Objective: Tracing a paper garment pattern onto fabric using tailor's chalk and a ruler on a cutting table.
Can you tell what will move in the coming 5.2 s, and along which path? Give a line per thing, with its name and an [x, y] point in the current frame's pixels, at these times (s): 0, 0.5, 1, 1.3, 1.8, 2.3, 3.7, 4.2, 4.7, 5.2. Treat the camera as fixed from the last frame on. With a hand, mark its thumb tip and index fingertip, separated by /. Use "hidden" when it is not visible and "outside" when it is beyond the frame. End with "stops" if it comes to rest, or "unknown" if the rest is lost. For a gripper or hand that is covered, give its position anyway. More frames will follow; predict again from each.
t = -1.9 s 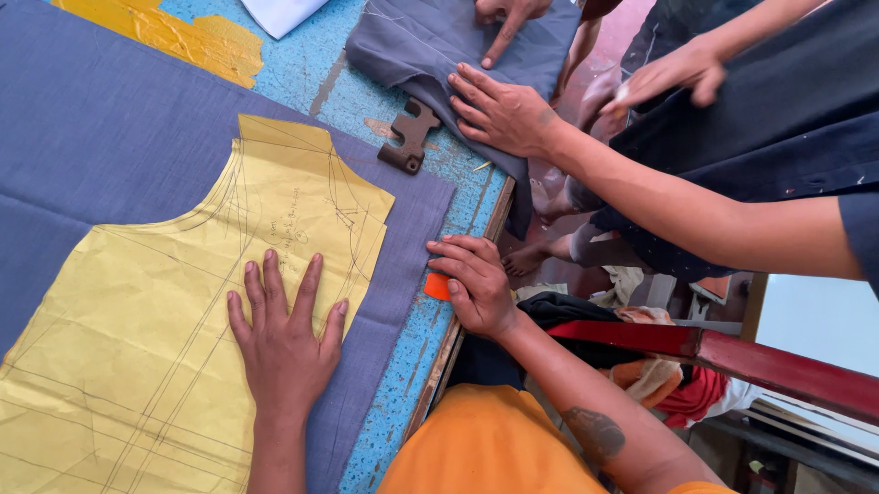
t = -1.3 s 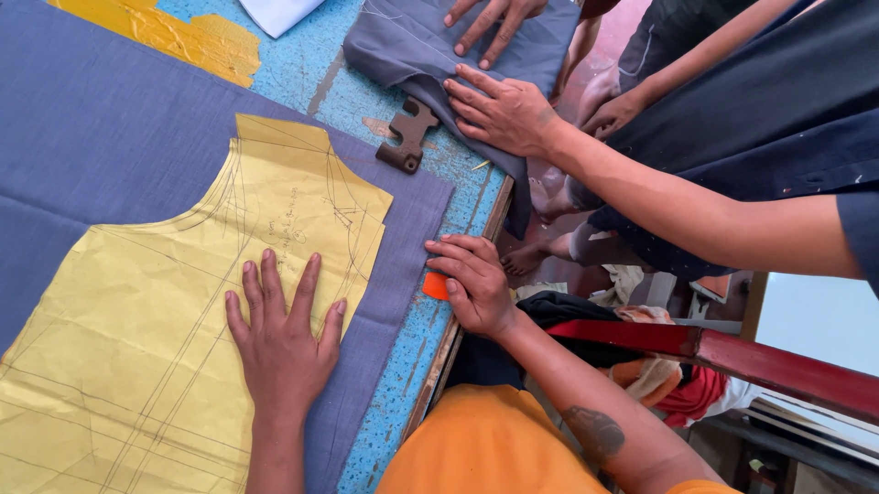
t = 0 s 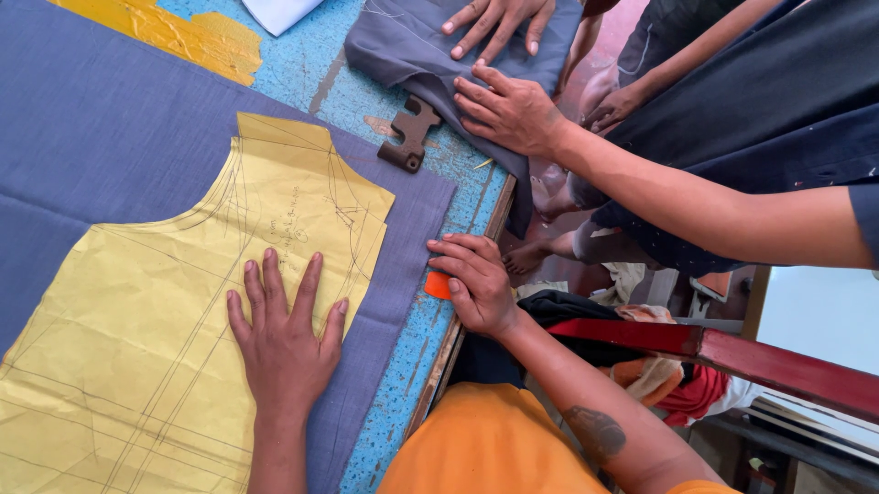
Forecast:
right hand: [453, 278]/[431, 264] [454, 278]/[431, 264] [453, 280]/[431, 264] [453, 280]/[430, 264] [453, 279]/[431, 263] [453, 279]/[430, 265] [453, 279]/[431, 264] [452, 280]/[430, 264] [451, 281]/[426, 263] [432, 279]/[422, 260]

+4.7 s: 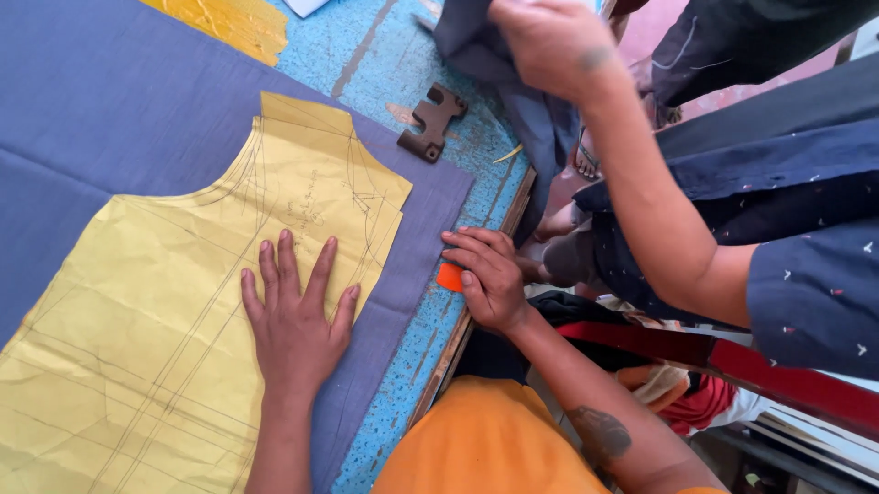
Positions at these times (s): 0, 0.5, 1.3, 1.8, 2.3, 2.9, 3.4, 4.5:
yellow paper garment pattern: [172, 343] [172, 343] [172, 343] [172, 343] [172, 343] [172, 343] [232, 290] [232, 268]
left hand: [357, 288]/[334, 242] [356, 286]/[331, 240] [276, 369]/[245, 331] [246, 439]/[192, 418] [287, 376]/[237, 354] [371, 241]/[343, 205] [366, 196]/[348, 161] [359, 193]/[351, 145]
right hand: [467, 274]/[442, 254] [447, 270]/[438, 251] [402, 232]/[379, 224] [393, 224]/[372, 219] [407, 185]/[403, 162] [394, 189]/[398, 175] [407, 182]/[411, 179] [405, 172]/[390, 150]

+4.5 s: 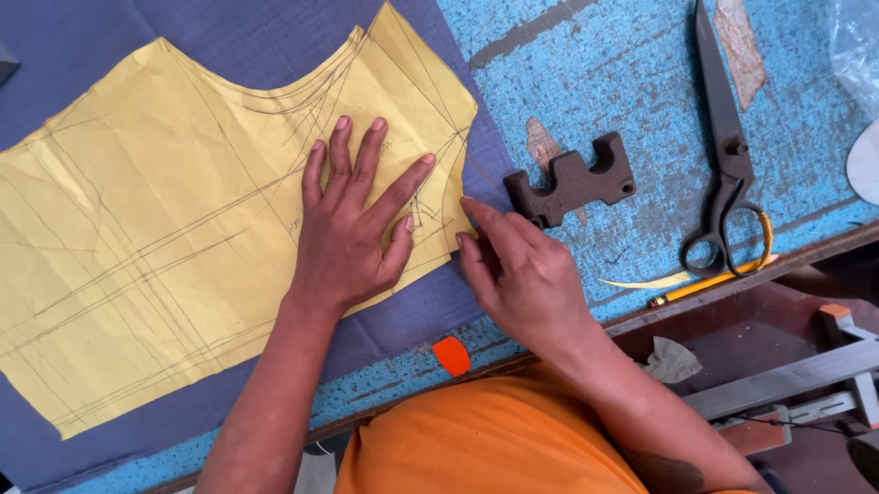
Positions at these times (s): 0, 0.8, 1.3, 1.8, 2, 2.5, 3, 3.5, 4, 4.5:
yellow paper garment pattern: [206, 233] [205, 225] [201, 229] [199, 222] [200, 220] [192, 227] [203, 222] [206, 215] [198, 214] [208, 208]
left hand: [405, 215]/[431, 157] [416, 200]/[444, 144] [418, 202]/[446, 146] [406, 196]/[417, 174] [406, 207]/[417, 170] [366, 222]/[382, 146] [407, 217]/[405, 175] [400, 222]/[402, 179] [404, 230]/[402, 188] [409, 227]/[406, 177]
right hand: [465, 240]/[468, 202] [462, 240]/[460, 206] [465, 239]/[463, 206] [426, 253]/[422, 218] [430, 254]/[426, 218] [405, 268]/[392, 262] [461, 254]/[477, 234] [451, 237]/[472, 242] [436, 226]/[457, 230] [452, 220]/[471, 227]

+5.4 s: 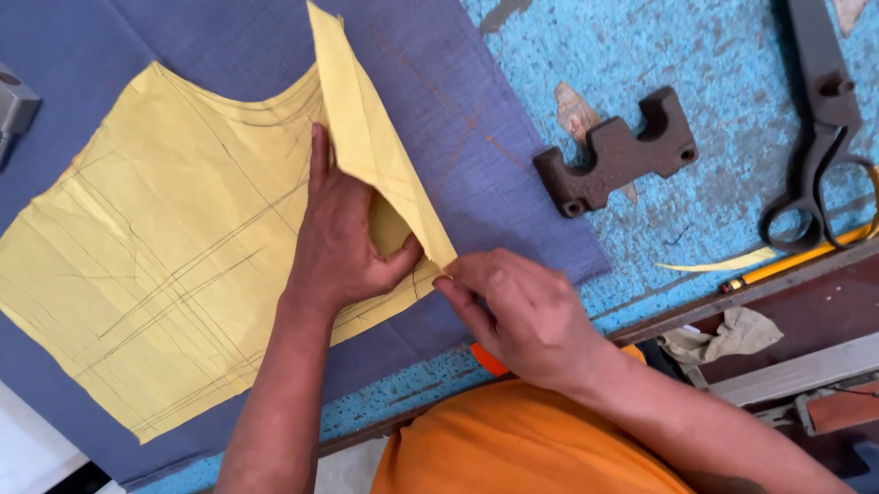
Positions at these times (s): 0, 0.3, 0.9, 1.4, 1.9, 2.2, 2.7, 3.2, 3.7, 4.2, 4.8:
left hand: [426, 226]/[398, 164] [422, 232]/[396, 175] [432, 225]/[390, 187] [425, 224]/[396, 182] [437, 219]/[406, 173] [437, 220]/[408, 173] [436, 219]/[408, 174] [428, 223]/[393, 171] [431, 223]/[405, 177] [421, 230]/[402, 184] [389, 239]/[349, 177]
right hand: [443, 290]/[456, 278] [434, 289]/[451, 285] [446, 279]/[465, 281] [442, 275]/[461, 281] [455, 274]/[474, 276] [457, 274]/[476, 272] [461, 268]/[480, 266] [442, 279]/[452, 277] [459, 266]/[477, 260] [439, 280]/[424, 272] [429, 295]/[425, 276]

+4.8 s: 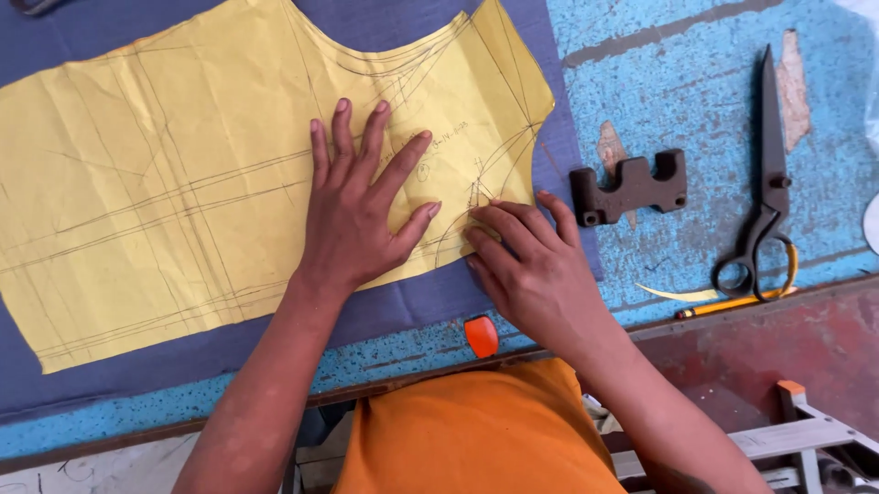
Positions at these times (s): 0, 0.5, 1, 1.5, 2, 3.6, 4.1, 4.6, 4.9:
left hand: [437, 199]/[429, 132] [446, 193]/[450, 128] [482, 175]/[523, 124] [472, 180]/[486, 125] [328, 245]/[281, 196] outside [24, 158]/outside [30, 158]/outside [12, 152]/outside
right hand: [470, 249]/[470, 233] [472, 253]/[476, 234] [483, 246]/[489, 234] [475, 255]/[472, 238] [477, 261]/[474, 244] [559, 230]/[540, 216] unknown

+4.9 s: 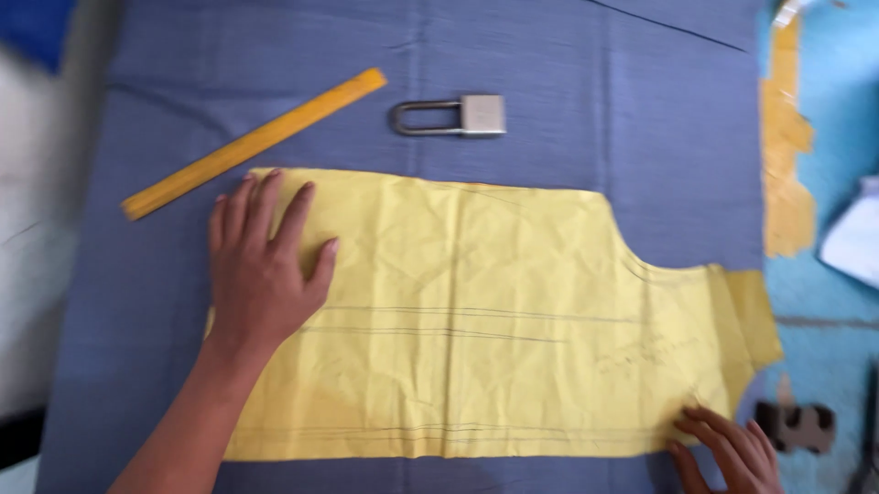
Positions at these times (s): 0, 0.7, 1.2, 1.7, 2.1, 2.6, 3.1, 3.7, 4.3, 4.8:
dark notched metal weight: [795, 427] [795, 427] [795, 427] [795, 427] [802, 431] [839, 428] [669, 328] [656, 345] stops
silver padlock: [457, 117] [457, 117] [457, 117] [457, 117] [457, 117] [457, 117] [457, 117] [457, 117] [473, 105] [395, 237]
left hand: [334, 240]/[315, 190] [561, 290]/[566, 215] [569, 307]/[579, 230] [577, 393]/[593, 318] [570, 389]/[594, 322] [560, 392]/[579, 324] [562, 410]/[566, 329] [403, 376]/[398, 339] [207, 392]/[200, 350] [211, 380]/[204, 338]
right hand: [679, 435]/[684, 421] [675, 447]/[680, 425] [680, 444]/[682, 421] [685, 449]/[688, 426] [784, 442]/[833, 424] [798, 424]/[851, 419] [636, 344]/[692, 360] [649, 367]/[696, 335] [509, 130]/[487, 83] [445, 282]/[429, 236]

